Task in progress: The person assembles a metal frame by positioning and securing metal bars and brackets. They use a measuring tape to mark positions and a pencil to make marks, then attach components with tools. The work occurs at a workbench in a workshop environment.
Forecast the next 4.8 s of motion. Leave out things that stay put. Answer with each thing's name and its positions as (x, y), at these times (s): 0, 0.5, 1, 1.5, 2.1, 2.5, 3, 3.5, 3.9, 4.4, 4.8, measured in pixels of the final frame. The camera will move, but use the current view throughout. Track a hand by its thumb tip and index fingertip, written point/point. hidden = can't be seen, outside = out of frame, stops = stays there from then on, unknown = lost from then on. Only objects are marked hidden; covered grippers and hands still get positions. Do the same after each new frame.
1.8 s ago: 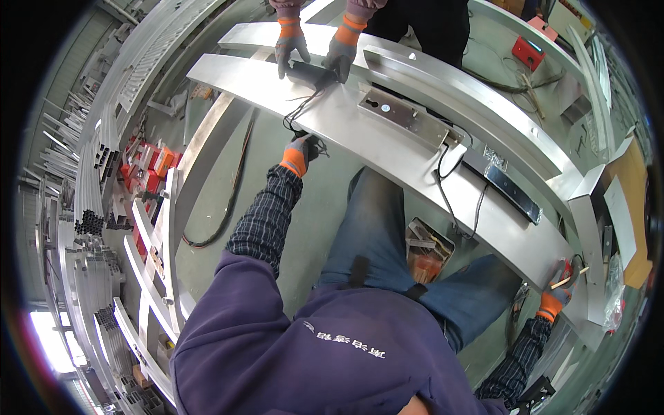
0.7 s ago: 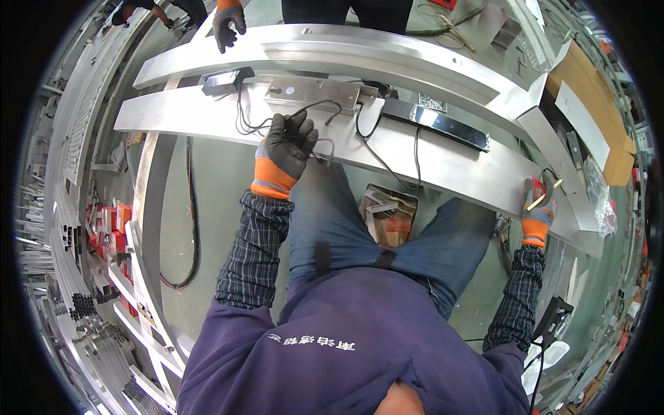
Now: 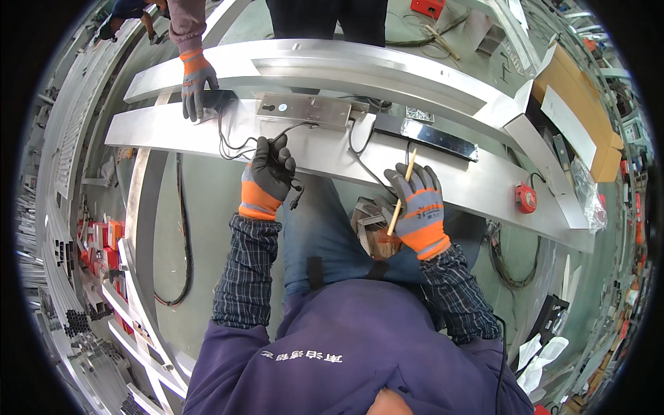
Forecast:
wooden pencil: (403, 192) (396, 189) (450, 195) (527, 201) (526, 196) (524, 192) (524, 193) (525, 191) (528, 199) (527, 196) (531, 193)
black cable bundle with connectors: (247, 151) (246, 153) (242, 154) (244, 165) (250, 170) (252, 171) (250, 171) (254, 166) (252, 167) (243, 162) (243, 162)
left hand: (258, 139)/(272, 141) (267, 139)/(285, 141) (266, 145)/(280, 147) (267, 164)/(278, 166) (267, 170)/(278, 170) (271, 176)/(272, 173) (273, 178)/(267, 176) (268, 171)/(271, 165) (290, 186)/(291, 173) (244, 186)/(245, 172) (237, 192)/(233, 184)
right hand: (382, 202)/(389, 175) (388, 197)/(383, 177) (431, 185)/(444, 165) (514, 189)/(528, 181) (520, 191)/(528, 184) (517, 187)/(527, 178) (515, 186)/(526, 178) (516, 185)/(527, 177) (516, 194)/(526, 190) (519, 190)/(532, 186) (523, 189)/(535, 184)

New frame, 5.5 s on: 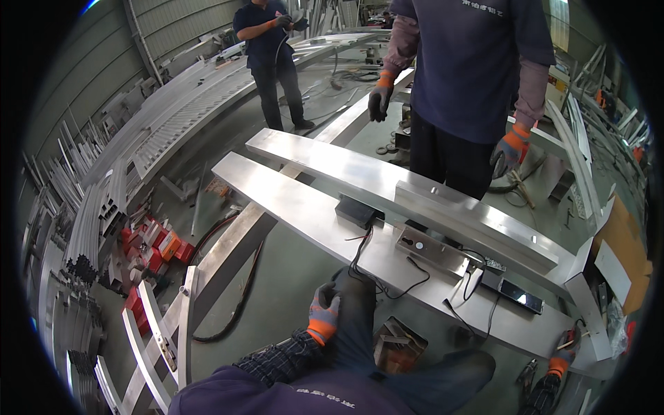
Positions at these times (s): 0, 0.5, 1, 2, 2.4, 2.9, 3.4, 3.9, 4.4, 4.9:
wooden pencil: (571, 342) (575, 335) (546, 342) (367, 187) (344, 186) (400, 227) (398, 228) (400, 313) (456, 330) (556, 377)
left hand: (339, 298)/(333, 285) (323, 286)/(319, 273) (342, 205)/(346, 191) (384, 232)/(378, 211) (383, 234)/(383, 217) (374, 223)/(376, 205) (371, 223)/(375, 207) (367, 222)/(371, 204) (345, 217)/(352, 192) (343, 262)/(352, 246)
right hand: (563, 335)/(576, 335) (570, 329)/(581, 322) (548, 324)/(564, 314) (360, 198)/(362, 193) (343, 198)/(350, 190) (392, 231)/(393, 222) (389, 230)/(394, 220) (395, 309)/(395, 301) (449, 322)/(455, 309) (558, 365)/(566, 358)

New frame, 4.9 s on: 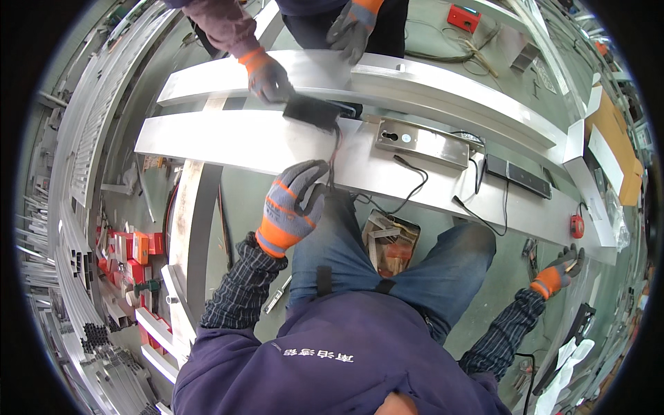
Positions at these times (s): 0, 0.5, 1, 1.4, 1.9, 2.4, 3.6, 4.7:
wooden pencil: (572, 266) (574, 224) (569, 218) stops
black lock box with faceplate: (313, 111) (313, 111) (313, 111) (313, 111) (313, 111) (313, 111) (313, 111) (371, 94)
black cable bundle with connectors: (356, 195) (356, 195) (356, 195) (356, 195) (356, 195) (356, 195) (356, 195) (319, 170)
left hand: (318, 190)/(323, 168) (295, 178)/(259, 143) (296, 145)/(285, 122) (313, 135)/(308, 122) (315, 141)/(313, 129) (315, 143)/(314, 131) (288, 134)/(269, 104) (366, 110)/(358, 81)
right hand: (572, 252)/(577, 246) (573, 211)/(578, 208) (569, 209)/(576, 205) stops

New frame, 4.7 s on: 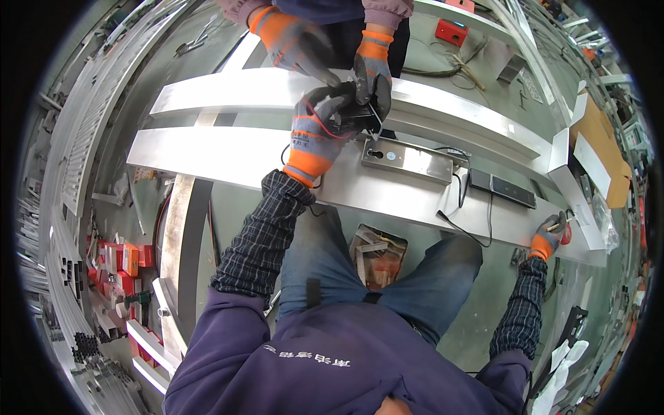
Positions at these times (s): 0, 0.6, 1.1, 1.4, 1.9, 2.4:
wooden pencil: (559, 224) (467, 212) (413, 185) (417, 184) (394, 189) (394, 193)
black lock box with faceplate: (358, 112) (336, 128) (329, 139) (326, 138) (320, 141) (312, 148)
black cable bundle with connectors: (307, 187) (315, 201) (311, 213) (315, 215) (315, 218) (313, 220)
left hand: (353, 128)/(345, 100) (325, 145)/(349, 122) (326, 149)/(347, 125) (327, 148)/(342, 124) (327, 149)/(338, 127) (321, 159)/(329, 135)
right hand: (554, 215)/(561, 211) (467, 210)/(467, 192) (400, 181)/(394, 163) (404, 178)/(401, 164) (381, 188)/(377, 170) (381, 194)/(376, 174)

